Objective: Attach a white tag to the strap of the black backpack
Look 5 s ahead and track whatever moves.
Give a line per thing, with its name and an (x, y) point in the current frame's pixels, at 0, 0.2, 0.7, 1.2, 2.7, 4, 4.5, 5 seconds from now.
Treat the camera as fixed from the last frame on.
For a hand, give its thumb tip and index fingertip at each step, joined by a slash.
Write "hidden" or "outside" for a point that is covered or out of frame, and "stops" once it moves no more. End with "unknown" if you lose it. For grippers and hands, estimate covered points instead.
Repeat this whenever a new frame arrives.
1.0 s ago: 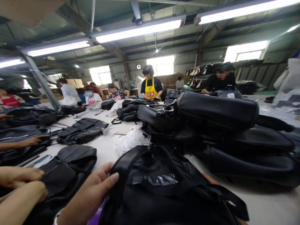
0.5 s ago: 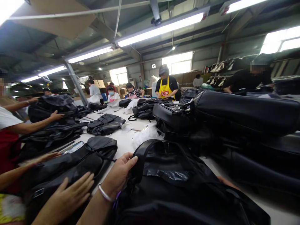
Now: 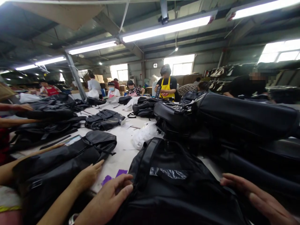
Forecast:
black backpack: (173, 186) (173, 189) (174, 197) (166, 195) (165, 191) (174, 187) stops
left hand: (133, 185)/(134, 178) (129, 194)/(130, 186) (130, 224)/(136, 187) (115, 218)/(122, 174) (109, 197)/(112, 188) unknown
right hand: (239, 186)/(223, 176) (224, 202)/(218, 187) (218, 202)/(213, 189) (239, 182)/(242, 178) (154, 156)/(151, 169) (147, 173)/(148, 169) (146, 179)/(151, 178) (151, 163)/(152, 175)

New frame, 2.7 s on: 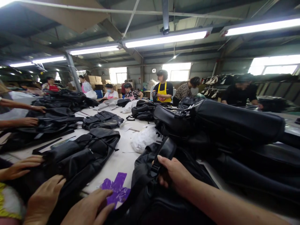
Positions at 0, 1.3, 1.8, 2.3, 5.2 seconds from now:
black backpack: (169, 191) (178, 186) (177, 188) (179, 186) (179, 183)
right hand: (157, 156)/(155, 169) (152, 173)/(151, 169) (150, 179)/(154, 179) (156, 163)/(156, 175) (150, 198)/(145, 180)

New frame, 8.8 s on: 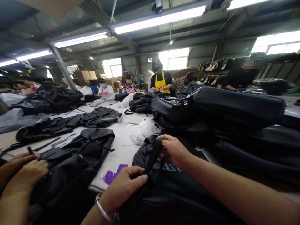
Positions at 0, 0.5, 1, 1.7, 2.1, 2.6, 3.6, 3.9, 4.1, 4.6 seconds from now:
black backpack: (176, 186) (174, 187) (176, 185) (171, 180) (174, 178) (173, 177) (169, 179) (168, 181) stops
left hand: (148, 177)/(150, 177) (145, 178)/(146, 176) (144, 177)/(146, 168) (144, 175)/(143, 175) (135, 173)/(135, 184) (132, 181)/(131, 185) (137, 139)/(143, 158) (140, 155)/(144, 162) (140, 154)/(144, 163) (137, 164)/(141, 173)
right hand: (160, 144)/(157, 141) (163, 138)/(161, 139) (158, 172)/(157, 165) (153, 150)/(154, 151) (158, 137)/(159, 139) (161, 128)/(159, 127) (138, 170)/(137, 167) (150, 168)/(144, 146) (145, 169)/(140, 141) (147, 167)/(136, 162)

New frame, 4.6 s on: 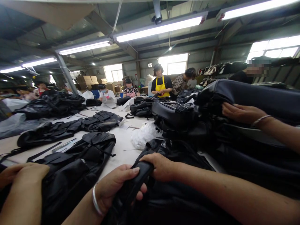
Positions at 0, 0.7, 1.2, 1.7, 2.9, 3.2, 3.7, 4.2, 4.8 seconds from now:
black backpack: (171, 189) (168, 177) (161, 166) (154, 156) (152, 162) (159, 166) (167, 170) (175, 175) (167, 183)
white serrated plastic tag: hidden hidden (126, 149) (128, 150) (135, 154) (142, 155) (147, 158) (154, 164) (153, 161)
white serrated plastic tag: hidden hidden (127, 149) (129, 150) (138, 151) (146, 153) (148, 159) (165, 146) (167, 162)
left hand: (140, 169)/(144, 179) (144, 169)/(148, 174) (146, 178)/(149, 180) (139, 169)/(143, 168) (132, 159)/(139, 160) (136, 158)/(142, 164) unknown
right hand: (149, 172)/(138, 167) (148, 172)/(145, 165) (137, 155)/(134, 156) (128, 152)/(130, 150) (137, 150)/(141, 150) (145, 155)/(148, 156) (151, 169)/(152, 162) (159, 143)/(156, 146) (156, 164)/(156, 167)

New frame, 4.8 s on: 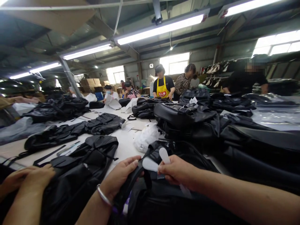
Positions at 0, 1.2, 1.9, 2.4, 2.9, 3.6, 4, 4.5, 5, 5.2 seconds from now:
black backpack: (171, 191) (176, 179) (171, 180) (174, 181) (174, 179) (173, 182) stops
white serrated plastic tag: (156, 167) hidden (131, 176) (136, 169) (155, 176) (156, 173) (154, 169) (152, 171) stops
white serrated plastic tag: (171, 169) (162, 178) (161, 176) (163, 175) (167, 174) (170, 169) (161, 156) (159, 155) (160, 162) (161, 163)
left hand: (141, 162)/(142, 158) (143, 177)/(141, 161) (140, 176)/(144, 179) unknown
right hand: (159, 170)/(160, 174) (148, 171)/(152, 182) (150, 179)/(155, 191) (152, 178)/(156, 191) (155, 179)/(158, 181) (159, 178)/(153, 173) (154, 163)/(154, 168) (151, 163)/(151, 168) (151, 166)/(151, 172) (151, 169)/(148, 164)

